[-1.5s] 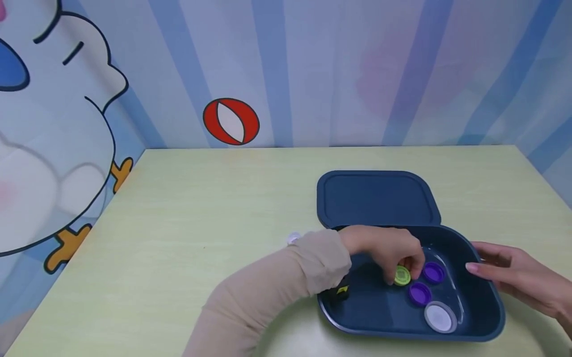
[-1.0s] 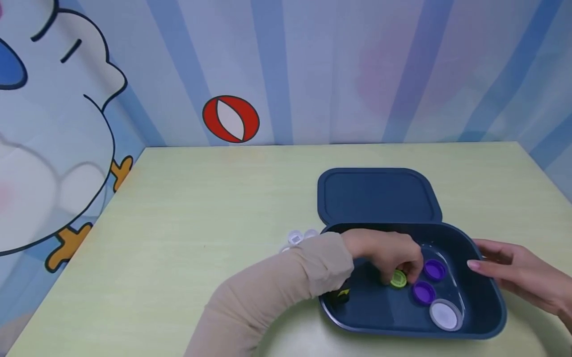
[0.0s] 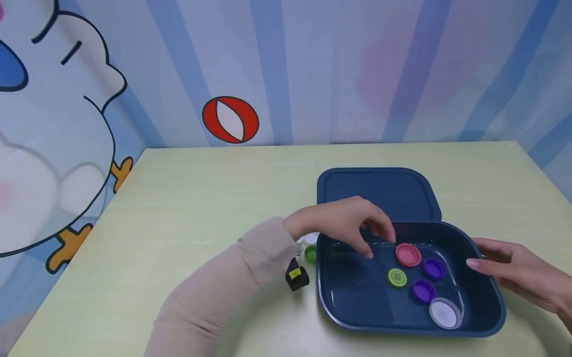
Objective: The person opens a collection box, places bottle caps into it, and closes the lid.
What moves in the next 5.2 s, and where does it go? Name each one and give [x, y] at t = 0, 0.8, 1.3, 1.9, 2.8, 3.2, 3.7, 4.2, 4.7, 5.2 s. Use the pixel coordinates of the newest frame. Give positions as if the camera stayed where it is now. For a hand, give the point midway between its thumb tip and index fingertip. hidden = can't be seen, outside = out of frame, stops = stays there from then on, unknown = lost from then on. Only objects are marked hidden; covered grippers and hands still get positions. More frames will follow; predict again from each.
white cap with printed code: [295, 237] [295, 237] [295, 237] [295, 237] [294, 238] [291, 235] [297, 229] [301, 222] [324, 216] [347, 219]
left hand: [375, 244] [305, 221] [289, 225] [292, 229] [298, 235] [296, 233] [301, 228] [306, 220] [326, 218] [347, 221]

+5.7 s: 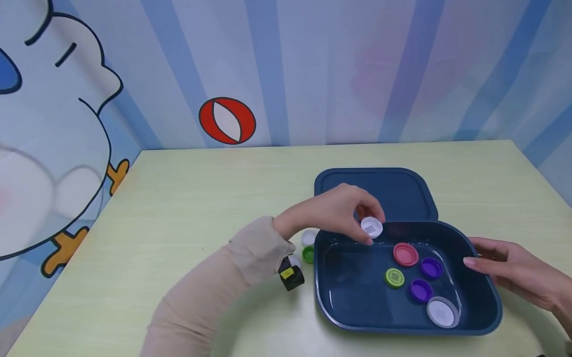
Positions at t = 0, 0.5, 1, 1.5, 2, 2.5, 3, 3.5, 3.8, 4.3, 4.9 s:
white cap with printed code: [372, 227] [395, 238] [410, 257] [410, 286] [404, 304] stops
left hand: [370, 229] [391, 239] [405, 257] [403, 283] [394, 300] [393, 298] [407, 297] [388, 269] [360, 249] [318, 234] [306, 228]

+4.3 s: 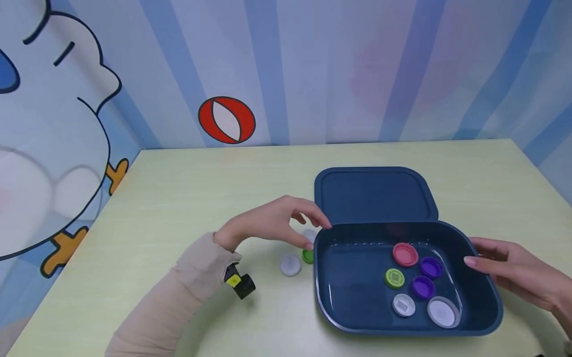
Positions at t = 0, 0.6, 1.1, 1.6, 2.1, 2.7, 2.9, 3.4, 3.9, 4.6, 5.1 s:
small white cap: [308, 236] [308, 236] [310, 237] [309, 233] [302, 228] [303, 224] [302, 222] [310, 222] [317, 223] [347, 227] [365, 232]
left hand: [318, 234] [306, 227] [310, 231] [309, 231] [304, 227] [305, 223] [305, 222] [311, 222] [317, 223] [344, 227] [361, 231]

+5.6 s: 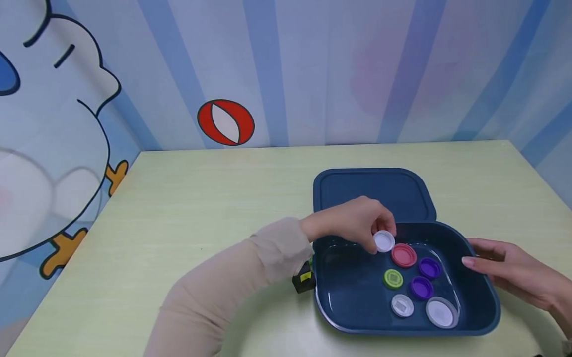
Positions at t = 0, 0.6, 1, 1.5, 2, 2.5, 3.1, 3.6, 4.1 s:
small white cap: [383, 241] [387, 261] [379, 261] stops
left hand: [378, 240] [379, 258] [370, 260] [373, 256] [383, 256] [361, 240] [298, 239] [289, 251] [291, 259]

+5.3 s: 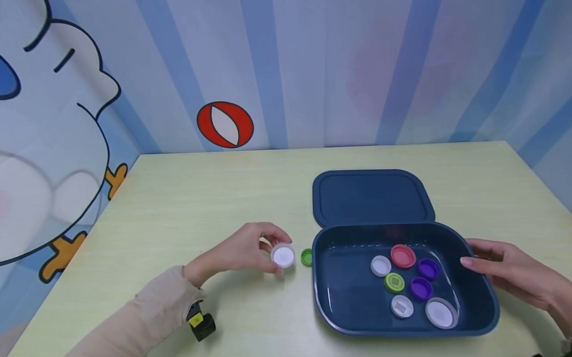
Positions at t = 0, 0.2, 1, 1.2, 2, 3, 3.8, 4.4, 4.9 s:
wide white cap with clear rim: [283, 256] [285, 255] [297, 253] [303, 253] [334, 256] [367, 285] [365, 305] stops
left hand: [287, 251] [288, 250] [300, 249] [305, 250] [334, 253] [364, 280] [361, 295] [350, 264] [315, 246]

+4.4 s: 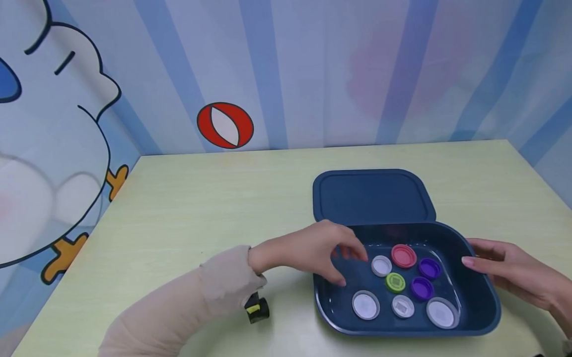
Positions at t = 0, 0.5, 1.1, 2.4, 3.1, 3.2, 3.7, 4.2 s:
bright green cap: [308, 257] [308, 257] [308, 257] [301, 246] [300, 236] [302, 236] [321, 236] [347, 242]
left hand: [350, 264] [315, 246] [304, 247] [305, 243] [304, 233] [305, 233] [322, 235] [344, 240]

